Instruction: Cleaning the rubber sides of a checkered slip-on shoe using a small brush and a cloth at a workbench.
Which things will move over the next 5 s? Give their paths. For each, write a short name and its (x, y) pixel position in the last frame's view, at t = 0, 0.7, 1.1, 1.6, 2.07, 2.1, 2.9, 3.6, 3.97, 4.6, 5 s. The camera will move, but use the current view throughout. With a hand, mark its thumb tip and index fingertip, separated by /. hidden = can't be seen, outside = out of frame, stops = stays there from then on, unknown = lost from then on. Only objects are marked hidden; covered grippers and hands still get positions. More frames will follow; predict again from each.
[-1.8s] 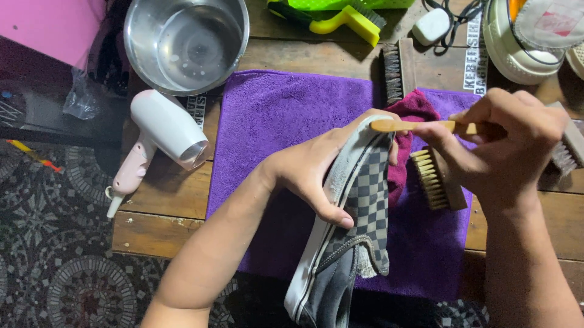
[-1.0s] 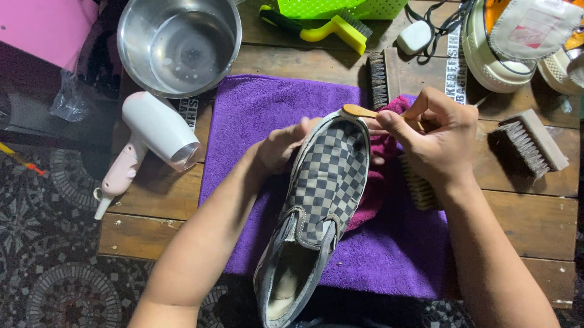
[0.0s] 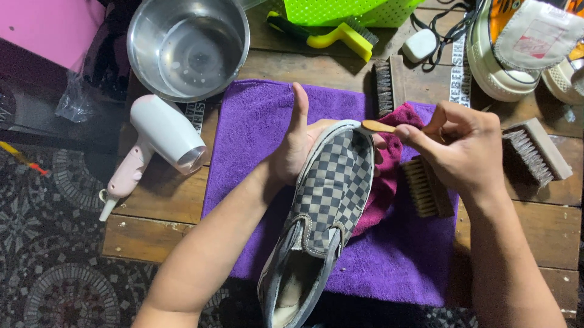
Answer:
checkered slip-on shoe: (319, 221) (321, 221) (319, 222) (321, 222) (320, 220) (321, 221) (321, 224) (317, 222) (319, 223) (318, 228) (303, 223)
bamboo toothbrush: (415, 133) (417, 139) (413, 136) (413, 136) (417, 140) (416, 140) (409, 137) (419, 139) (424, 148) (426, 156) (423, 164)
left hand: (294, 88)/(382, 140) (303, 88)/(387, 142) (305, 91)/(386, 142) (304, 92)/(384, 141) (308, 90)/(387, 142) (309, 91)/(385, 142) (309, 91)/(387, 145) (308, 94)/(378, 152) (310, 97)/(382, 155) (322, 99)/(376, 156) (340, 97)/(383, 173)
right hand: (397, 128)/(433, 146) (400, 136)/(440, 151) (395, 132)/(433, 146) (393, 133)/(432, 146) (397, 138)/(435, 151) (398, 139)/(436, 152) (390, 134)/(421, 147) (400, 136)/(438, 147) (405, 152)/(444, 155) (409, 164)/(444, 156) (416, 170)/(442, 154)

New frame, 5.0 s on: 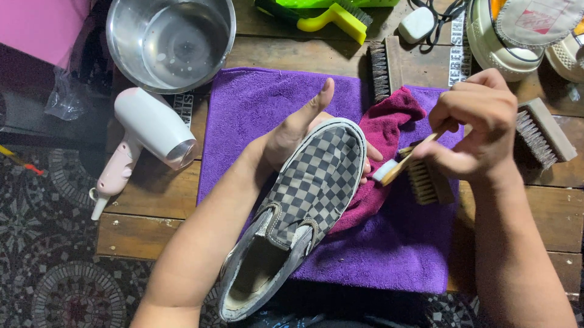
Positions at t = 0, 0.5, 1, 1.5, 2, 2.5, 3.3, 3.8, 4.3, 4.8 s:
bamboo toothbrush: (420, 149) (403, 144) (399, 152) (397, 156) (398, 159) (405, 155) (409, 141) (443, 136) (427, 111) (427, 111)
magenta cloth: (381, 150) (381, 150) (381, 150) (381, 150) (381, 150) (381, 150) (381, 150) (381, 150) (366, 170) (353, 184)
left hand: (330, 81)/(378, 161) (329, 84)/(316, 145) (334, 85)/(336, 157) (333, 88)/(315, 150) (333, 89)/(368, 164) (332, 90)/(319, 154) (330, 90)/(311, 143) (304, 82)/(366, 161) (315, 80)/(366, 161) (315, 86)/(353, 158)
right hand: (412, 156)/(439, 137) (375, 185)/(424, 138) (370, 191)/(416, 146) (368, 196)/(415, 146) (372, 196)/(421, 148) (377, 190)/(427, 144) (381, 169)/(434, 128) (428, 95)/(476, 122) (401, 103)/(408, 106) (350, 132)/(370, 133)

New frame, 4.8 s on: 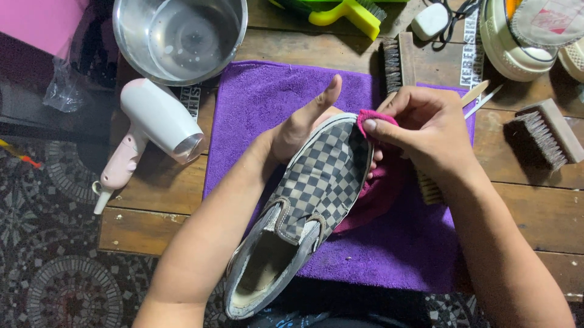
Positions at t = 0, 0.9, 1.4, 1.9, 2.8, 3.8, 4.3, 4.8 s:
magenta cloth: (383, 178) (390, 186) (388, 186) (387, 197) (385, 199) (369, 196) (372, 183) (387, 173)
left hand: (333, 78)/(368, 153) (342, 90)/(349, 150) (344, 96)/(354, 152) (350, 102)/(358, 143) (345, 95)/(355, 143) (339, 88)/(357, 156) (336, 80)/(342, 147) (351, 93)/(348, 146)
right hand: (365, 126)/(385, 128) (369, 155)/(394, 159) (365, 166)/(395, 166) (364, 182)/(401, 176) (360, 181)/(395, 176) (358, 191)/(384, 189) (365, 129)/(398, 135) (350, 127)/(384, 136)

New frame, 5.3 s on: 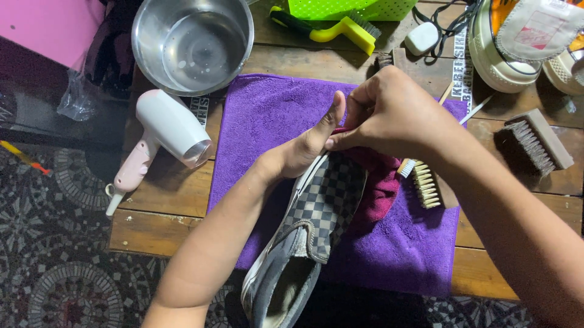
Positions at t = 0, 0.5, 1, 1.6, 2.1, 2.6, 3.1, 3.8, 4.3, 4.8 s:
checkered slip-on shoe: (306, 232) (311, 228) (311, 229) (321, 231) (314, 241) (333, 239) (349, 232) (349, 231) (349, 232) (304, 202)
bamboo toothbrush: (440, 103) (440, 103) (440, 103) (440, 103) (440, 103) (440, 103) (440, 103) (440, 103) (471, 117) (474, 115)
magenta cloth: (379, 180) (390, 164) (384, 159) (357, 162) (304, 174) (324, 178) (357, 138) (396, 150) stops
left hand: (335, 105)/(358, 96) (322, 80)/(368, 157) (335, 105)/(348, 144) (353, 118)/(356, 138) (357, 113)/(335, 133) (351, 112)/(349, 132) (357, 123)/(371, 134) (360, 139)/(371, 148) (341, 134)/(353, 145) (274, 79)/(282, 104)
right hand: (327, 143)/(364, 137) (425, 82)/(426, 89) (437, 79)/(439, 83) (359, 138)/(350, 135) (307, 203)/(301, 204) (333, 197)/(320, 197) (370, 129)/(360, 136) (450, 131)/(429, 114) (438, 118)/(439, 96) (518, 113)/(500, 91)

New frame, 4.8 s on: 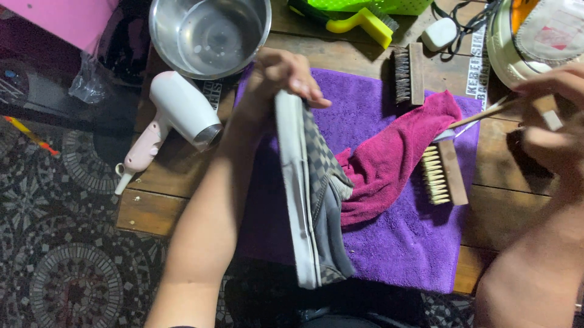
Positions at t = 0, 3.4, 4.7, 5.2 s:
bamboo toothbrush: (488, 113) (415, 129) hidden (233, 24)
left hand: (291, 64)/(297, 91) (309, 85)/(339, 96) (324, 77)/(342, 90) (318, 75)/(333, 93)
right hand: (533, 115)/(515, 92) (555, 112)/(542, 106) unknown

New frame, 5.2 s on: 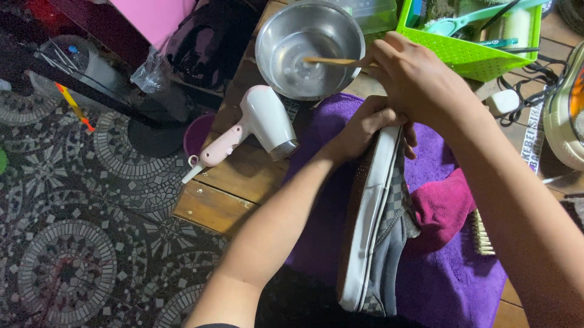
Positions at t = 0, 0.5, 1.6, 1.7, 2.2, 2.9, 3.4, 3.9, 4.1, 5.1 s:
checkered slip-on shoe: (378, 217) (381, 212) (392, 214) (393, 213) (397, 217) (402, 220) (400, 229) (398, 233) (399, 232) (397, 238)
bamboo toothbrush: (351, 63) (352, 58) (482, 91) (503, 115) (515, 173) (466, 187) (469, 187) (471, 186) (476, 181) (478, 181)
left hand: (405, 118)/(412, 135) (410, 113)/(408, 126) (427, 128)/(421, 135) (427, 124)/(422, 135) (438, 125)/(426, 144) (448, 132)/(440, 154) (450, 148)/(439, 166) (452, 155)/(443, 171) stops
right hand: (366, 73)/(373, 67) (366, 67)/(372, 61) (492, 123)/(471, 99) (514, 147)/(482, 129) (512, 173)/(490, 189) (449, 204)/(467, 195) (452, 203)/(469, 196) (448, 202)/(467, 196) (453, 199)/(480, 192) (451, 189)/(475, 198)

